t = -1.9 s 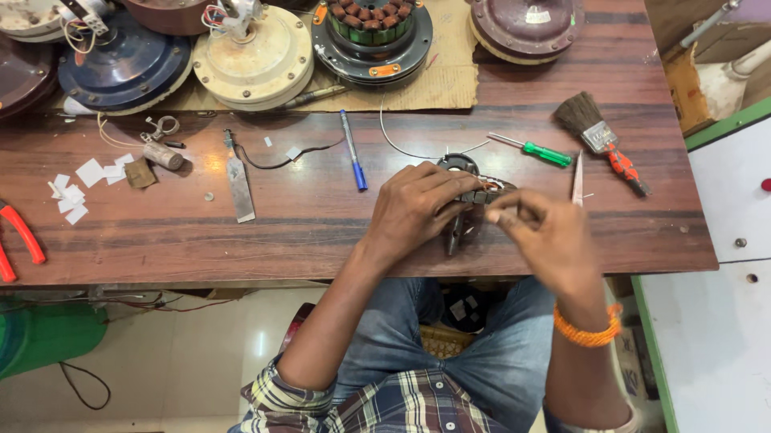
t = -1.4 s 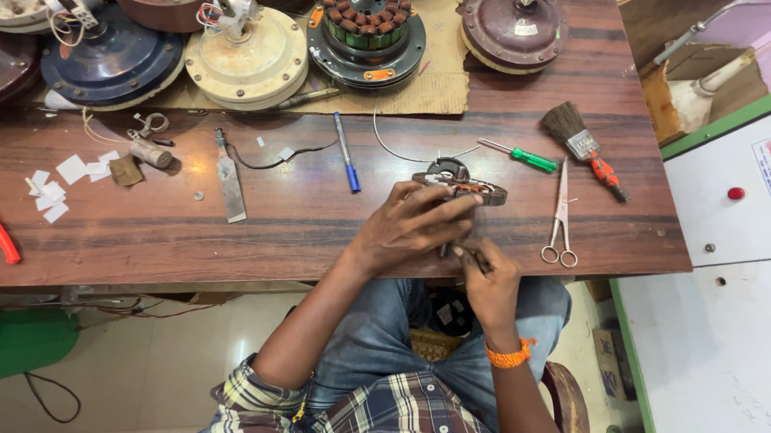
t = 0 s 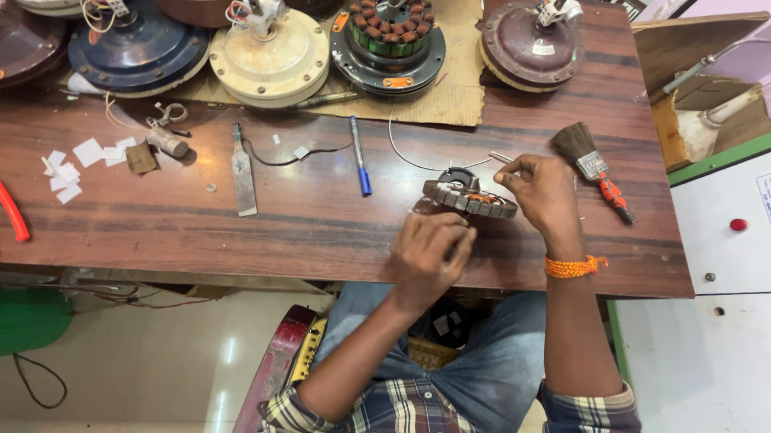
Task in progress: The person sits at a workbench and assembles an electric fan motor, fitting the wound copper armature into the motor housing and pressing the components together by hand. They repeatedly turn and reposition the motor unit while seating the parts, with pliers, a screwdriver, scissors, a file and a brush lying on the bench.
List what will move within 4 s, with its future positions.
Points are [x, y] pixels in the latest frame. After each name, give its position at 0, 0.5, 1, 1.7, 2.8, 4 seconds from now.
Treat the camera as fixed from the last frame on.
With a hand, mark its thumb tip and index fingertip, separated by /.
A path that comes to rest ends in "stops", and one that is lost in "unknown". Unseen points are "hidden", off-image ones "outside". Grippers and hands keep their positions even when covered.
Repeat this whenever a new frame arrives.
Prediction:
left hand: [478, 226]/[467, 224] [468, 221]/[478, 193] [467, 220]/[480, 192] [461, 271]/[478, 237] [463, 215]/[460, 215] [467, 214]/[483, 189]
right hand: [499, 175]/[509, 170] [512, 228]/[514, 225] [499, 232]/[505, 228] [473, 255]/[471, 252] [498, 170]/[503, 164] [488, 224]/[490, 210]

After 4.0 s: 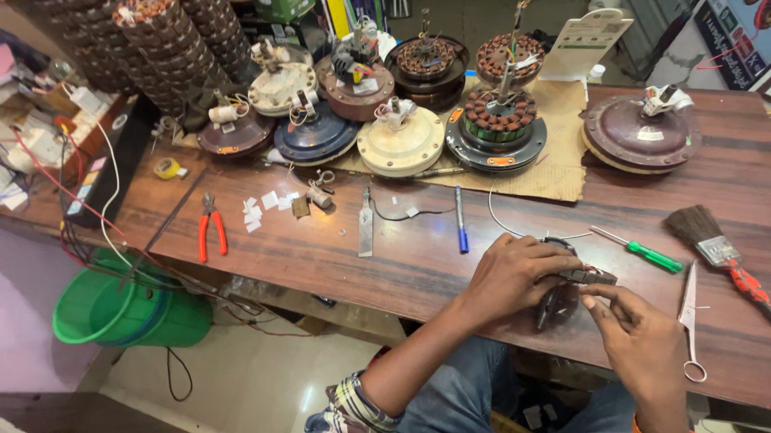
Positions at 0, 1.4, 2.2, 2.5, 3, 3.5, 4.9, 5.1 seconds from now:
left hand: [564, 286]/[582, 263] [523, 288]/[575, 290] [544, 299]/[548, 289] [535, 299]/[538, 293] [563, 304]/[551, 297] [566, 296]/[553, 298] [568, 296]/[582, 270] [568, 296]/[587, 268]
right hand: [588, 301]/[592, 287] [577, 322]/[570, 298] [574, 322]/[569, 299] [574, 331]/[577, 316] [578, 273]/[582, 266] [576, 256]/[580, 251] [611, 283]/[613, 283] [600, 289]/[606, 286]

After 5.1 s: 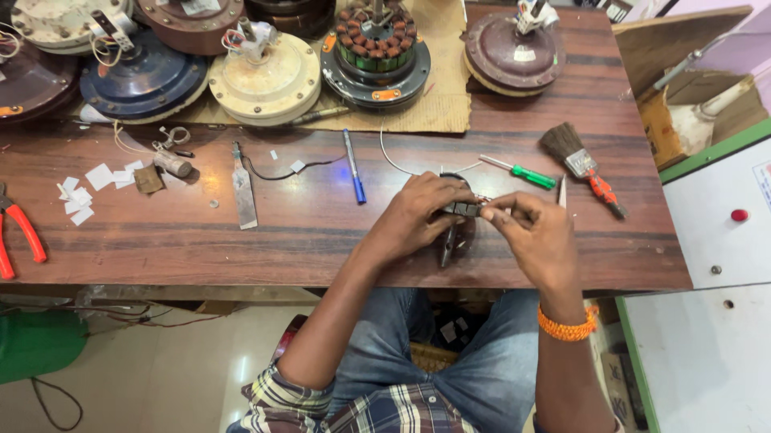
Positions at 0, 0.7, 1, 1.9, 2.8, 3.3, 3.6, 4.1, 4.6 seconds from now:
left hand: [461, 225]/[475, 195] [461, 221]/[478, 180] [420, 123]/[499, 29] [434, 246]/[464, 218] [449, 242]/[445, 239] [449, 237]/[441, 233] [446, 233]/[440, 229] [443, 227]/[439, 222] [441, 236]/[437, 230]
right hand: [487, 213]/[492, 208] [474, 232]/[477, 224] [475, 241]/[475, 230] [470, 253]/[468, 235] outside unknown

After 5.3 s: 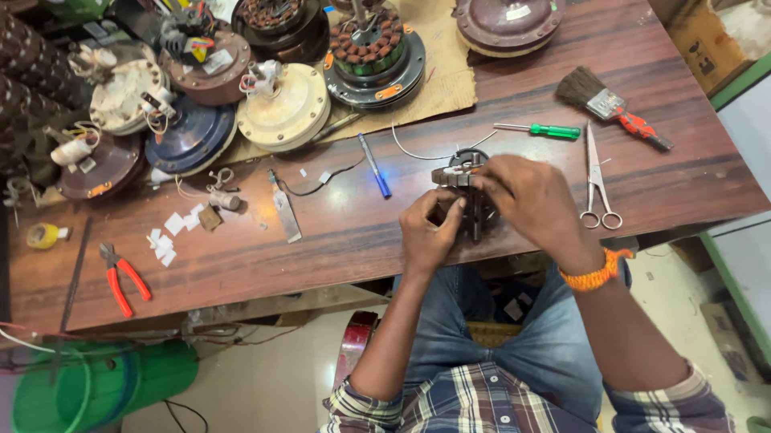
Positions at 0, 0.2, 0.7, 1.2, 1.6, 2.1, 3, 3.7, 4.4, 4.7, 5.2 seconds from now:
copper-wound fan motor armature: [467, 177] [467, 177] [481, 174] [482, 175] [483, 175] [478, 176] [486, 172] [484, 175] [479, 175] [478, 173] [489, 172]
left hand: [462, 202]/[455, 200] [466, 200]/[462, 199] [474, 191]/[470, 193] [478, 192]/[481, 159] [477, 194]/[482, 165] [472, 228]/[485, 208] [476, 191]/[475, 190] [483, 193]/[487, 163] [476, 227]/[486, 213] [478, 216]/[475, 206] [485, 191]/[483, 189]
right hand: [479, 183]/[487, 178] [474, 163]/[485, 157] [481, 145]/[486, 137] [518, 146]/[522, 142] [491, 207]/[498, 199] [503, 235]/[504, 229] [499, 139]/[505, 133] [521, 214]/[522, 206] [507, 242]/[506, 233] [494, 192]/[501, 184] [509, 145]/[512, 141]

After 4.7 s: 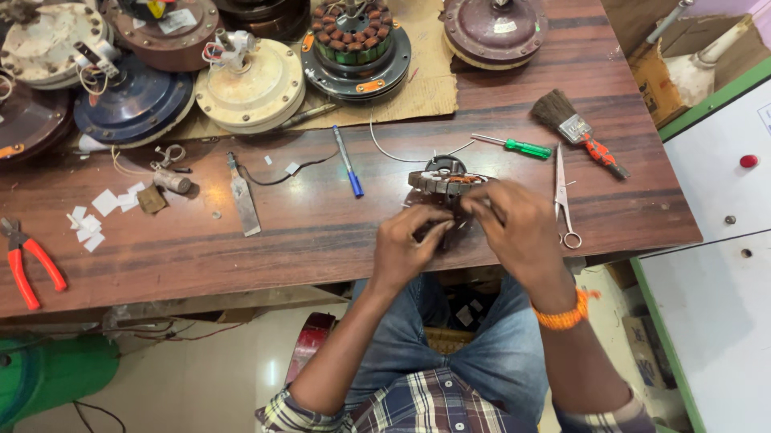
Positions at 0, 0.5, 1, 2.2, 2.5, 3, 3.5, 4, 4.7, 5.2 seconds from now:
left hand: [447, 225]/[446, 215] [455, 201]/[453, 198] [456, 204]/[467, 177] [436, 224]/[462, 198] [422, 209]/[449, 165] [431, 198]/[455, 170] [416, 213]/[456, 192] [442, 233]/[460, 213] [433, 214]/[448, 203] [438, 238]/[446, 212]
right hand: [467, 203]/[475, 197] [482, 158]/[484, 155] [523, 171]/[524, 170] [469, 230]/[466, 218] [469, 230]/[462, 218] [467, 234]/[457, 217] [470, 238]/[459, 223] [478, 232]/[471, 222] [463, 222]/[466, 210] [471, 233]/[475, 225]

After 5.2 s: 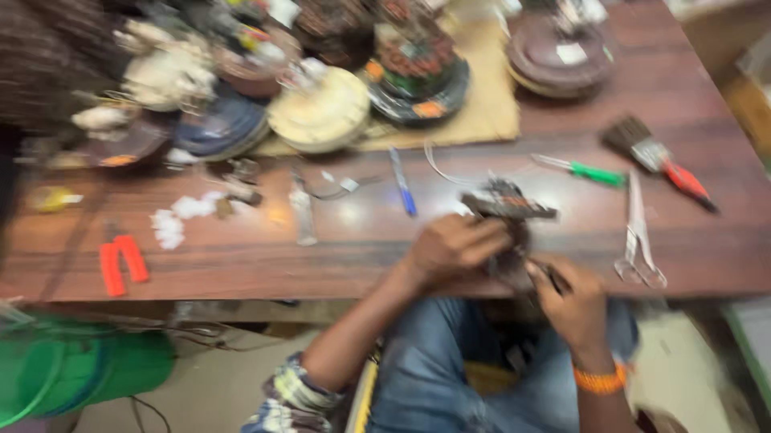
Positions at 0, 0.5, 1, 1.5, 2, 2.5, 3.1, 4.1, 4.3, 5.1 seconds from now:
left hand: [493, 266]/[504, 239] [511, 236]/[512, 228] [500, 223]/[502, 225] [515, 230]/[522, 199] [509, 224]/[523, 196] [512, 267]/[521, 245] [511, 227]/[508, 227] [519, 225]/[530, 197] [519, 226]/[527, 197] [512, 245]/[532, 221]
right hand: [530, 265]/[535, 256] [518, 208]/[519, 199] [519, 190]/[520, 183] [557, 185]/[562, 185] [544, 231]/[548, 223] [535, 276]/[537, 268] [518, 189]/[527, 186] [565, 211]/[563, 210] [552, 215]/[551, 211] [532, 256]/[534, 250]

